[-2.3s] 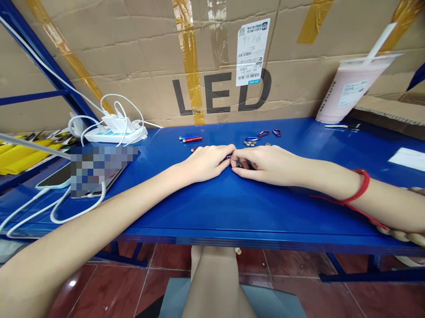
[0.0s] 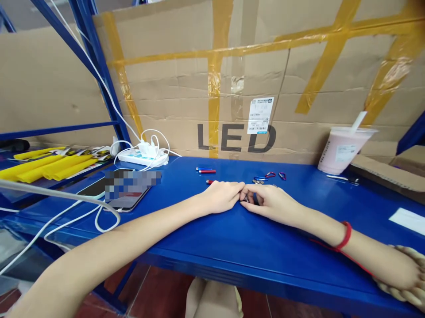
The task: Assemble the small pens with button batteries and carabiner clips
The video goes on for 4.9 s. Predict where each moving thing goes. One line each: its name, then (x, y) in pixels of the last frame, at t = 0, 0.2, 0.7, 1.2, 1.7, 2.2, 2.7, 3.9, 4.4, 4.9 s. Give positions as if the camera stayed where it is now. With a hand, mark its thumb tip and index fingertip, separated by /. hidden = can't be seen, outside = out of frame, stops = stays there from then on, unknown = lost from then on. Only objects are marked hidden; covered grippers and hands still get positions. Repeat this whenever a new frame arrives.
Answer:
blue metal pen: (242, 193) (241, 192) (242, 185) (243, 185) (243, 184) (244, 186) (242, 190) (242, 193) stops
left hand: (241, 193)/(239, 197) (239, 193)/(241, 194) (243, 188)/(241, 187) (246, 189)/(243, 186) (244, 188)/(241, 186) (246, 190)/(244, 188) (246, 194)/(242, 192) (246, 197)/(243, 196) (244, 198)/(244, 197) (241, 197)/(242, 199)
right hand: (244, 203)/(243, 201) (243, 198)/(240, 197) (246, 186)/(243, 185) (247, 183)/(245, 185) (247, 183)/(246, 184) (245, 186)/(246, 185) (244, 192)/(245, 190) (246, 196)/(246, 195) (245, 199)/(246, 198) (242, 203)/(243, 202)

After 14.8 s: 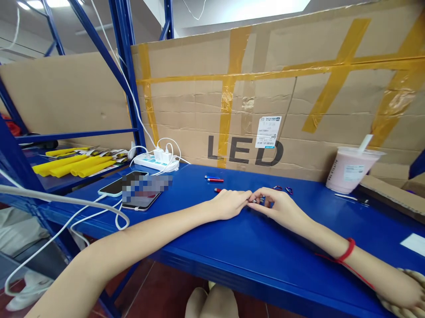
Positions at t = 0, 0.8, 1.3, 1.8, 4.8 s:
left hand: (249, 201)/(249, 204) (252, 202)/(249, 203) (250, 198)/(256, 192) (253, 198)/(258, 184) (111, 181)/(120, 168)
right hand: (250, 203)/(251, 203) (250, 203)/(253, 201) (251, 197)/(252, 198) (253, 196)/(248, 194) unknown

